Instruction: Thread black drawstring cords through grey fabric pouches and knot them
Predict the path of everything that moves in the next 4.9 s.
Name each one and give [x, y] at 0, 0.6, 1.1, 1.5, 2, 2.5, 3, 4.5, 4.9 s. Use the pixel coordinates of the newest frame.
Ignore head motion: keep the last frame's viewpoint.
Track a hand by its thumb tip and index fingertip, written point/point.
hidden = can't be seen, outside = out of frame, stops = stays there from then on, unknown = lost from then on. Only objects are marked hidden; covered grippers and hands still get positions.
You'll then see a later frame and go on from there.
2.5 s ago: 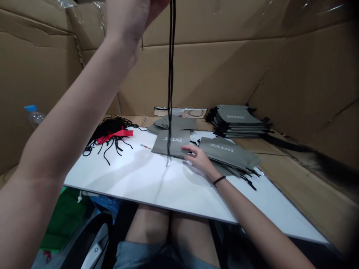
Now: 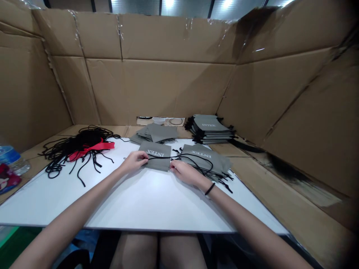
black drawstring cord: [177, 157] [177, 157] [177, 160] [173, 162] [170, 163] [170, 163] [171, 163] stops
grey INTEX fabric pouch: [155, 158] [157, 159] [149, 174] [145, 177] [145, 177] [145, 177] [145, 177] [136, 183] [136, 183]
long red-tipped threading needle: [171, 170] [178, 177] [198, 160] [202, 181] [199, 192] [204, 197] [206, 195] [215, 200] [215, 200]
left hand: [149, 160]/[149, 161] [150, 157]/[149, 157] [138, 187]/[139, 191] [143, 190]/[143, 192] [147, 194]/[144, 183] [148, 195]/[145, 186] [137, 186]/[137, 184] [149, 204]/[154, 203] [149, 204]/[153, 203]
right hand: [173, 168]/[171, 171] [190, 174]/[195, 177] [212, 163]/[219, 169] [211, 182]/[217, 187] [212, 193]/[219, 196] [210, 194]/[216, 197] [212, 193]/[219, 197] [223, 198]/[232, 203] [223, 198]/[231, 202]

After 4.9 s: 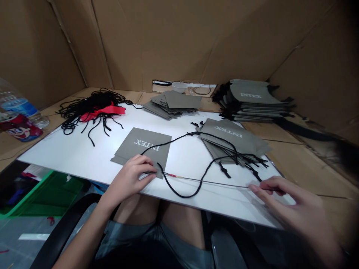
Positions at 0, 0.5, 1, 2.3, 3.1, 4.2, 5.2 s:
right hand: [251, 185]/[261, 192] [245, 188]/[252, 192] [252, 188]/[261, 193] [247, 192]/[253, 198] [246, 193]/[249, 198] [253, 190]/[255, 194] [246, 191]/[249, 196]

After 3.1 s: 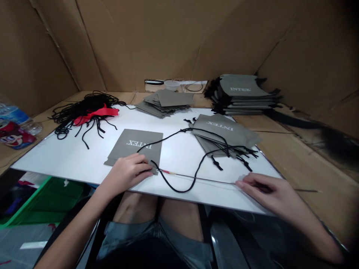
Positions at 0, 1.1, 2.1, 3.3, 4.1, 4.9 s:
long red-tipped threading needle: [234, 183] [237, 181] [234, 181] [225, 178] [223, 176] [223, 180]
left hand: [152, 172]/[153, 171] [152, 172]/[153, 168] [152, 171]/[154, 169] [144, 171]/[153, 171] [144, 165]/[147, 167] [144, 167]/[149, 166]
right hand: [236, 184]/[240, 188] [241, 179]/[245, 184] [236, 181]/[240, 186] [225, 176]/[229, 183] [225, 175]/[230, 182] [225, 180]/[229, 186]

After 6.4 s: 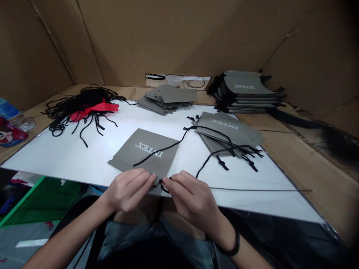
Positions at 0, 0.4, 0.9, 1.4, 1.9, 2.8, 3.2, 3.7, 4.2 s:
black drawstring cord: [186, 131] [191, 129] [192, 133] [188, 132] [212, 174] [207, 179] [206, 178] [166, 164] [163, 167]
grey INTEX fabric pouch: [145, 155] [144, 156] [147, 151] [145, 149] [149, 146] [145, 140] [141, 136] [139, 133] [128, 131]
long red-tipped threading needle: [230, 188] [238, 188] [257, 188] [246, 180] [251, 200] [237, 188] [236, 189] [242, 193] [226, 184]
left hand: [148, 187]/[160, 179] [155, 182]/[159, 179] [159, 168]/[164, 167] [161, 162]/[163, 166] [161, 162]/[161, 170] [157, 165]/[158, 167] [155, 161]/[155, 167] [155, 159]/[155, 167] [135, 153]/[140, 158]
right hand: [171, 185]/[162, 183] [168, 183]/[162, 186] [179, 170]/[173, 174] [177, 168]/[169, 171] [169, 164]/[164, 166] [162, 161]/[163, 168] [163, 165]/[162, 164] [169, 165]/[175, 175] [173, 163]/[180, 175]

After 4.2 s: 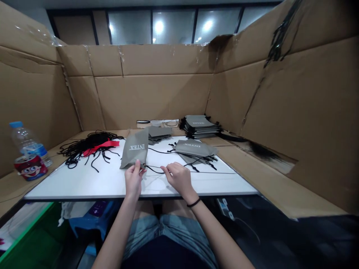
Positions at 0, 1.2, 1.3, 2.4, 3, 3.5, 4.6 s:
black drawstring cord: [157, 171] [159, 170] [158, 169] [162, 171] [169, 171] [147, 148] [143, 148]
grey INTEX fabric pouch: [135, 149] [141, 144] [140, 144] [144, 144] [152, 156] [149, 161] [153, 158]
long red-tipped threading needle: [192, 172] [173, 172] [173, 172] [172, 173] [174, 170] stops
left hand: [140, 160]/[142, 167] [141, 160]/[140, 167] [137, 159]/[139, 167] [143, 160]/[145, 169] [136, 161]/[135, 165] [124, 157]/[119, 154] [120, 162]/[121, 156]
right hand: [162, 166]/[168, 175] [163, 165]/[170, 176] [161, 167]/[168, 176] [164, 164]/[171, 175] [167, 162]/[173, 174] [168, 162]/[173, 175] [174, 160]/[177, 173]

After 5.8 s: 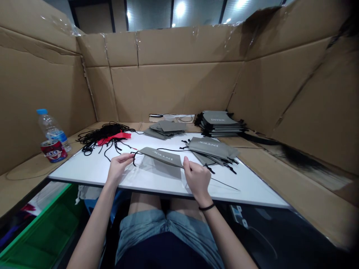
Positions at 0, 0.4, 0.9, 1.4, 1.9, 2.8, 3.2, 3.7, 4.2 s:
black drawstring cord: [163, 149] [162, 150] [162, 150] [161, 150] [164, 152] [133, 163] [132, 163] [132, 159] [133, 162]
left hand: [135, 158]/[134, 155] [132, 155]/[129, 153] [130, 155]/[125, 147] [129, 154]/[125, 144] [129, 154]/[121, 145] [129, 155]/[122, 146] [128, 154]/[122, 149] [119, 154]/[115, 153] [127, 152]/[129, 153]

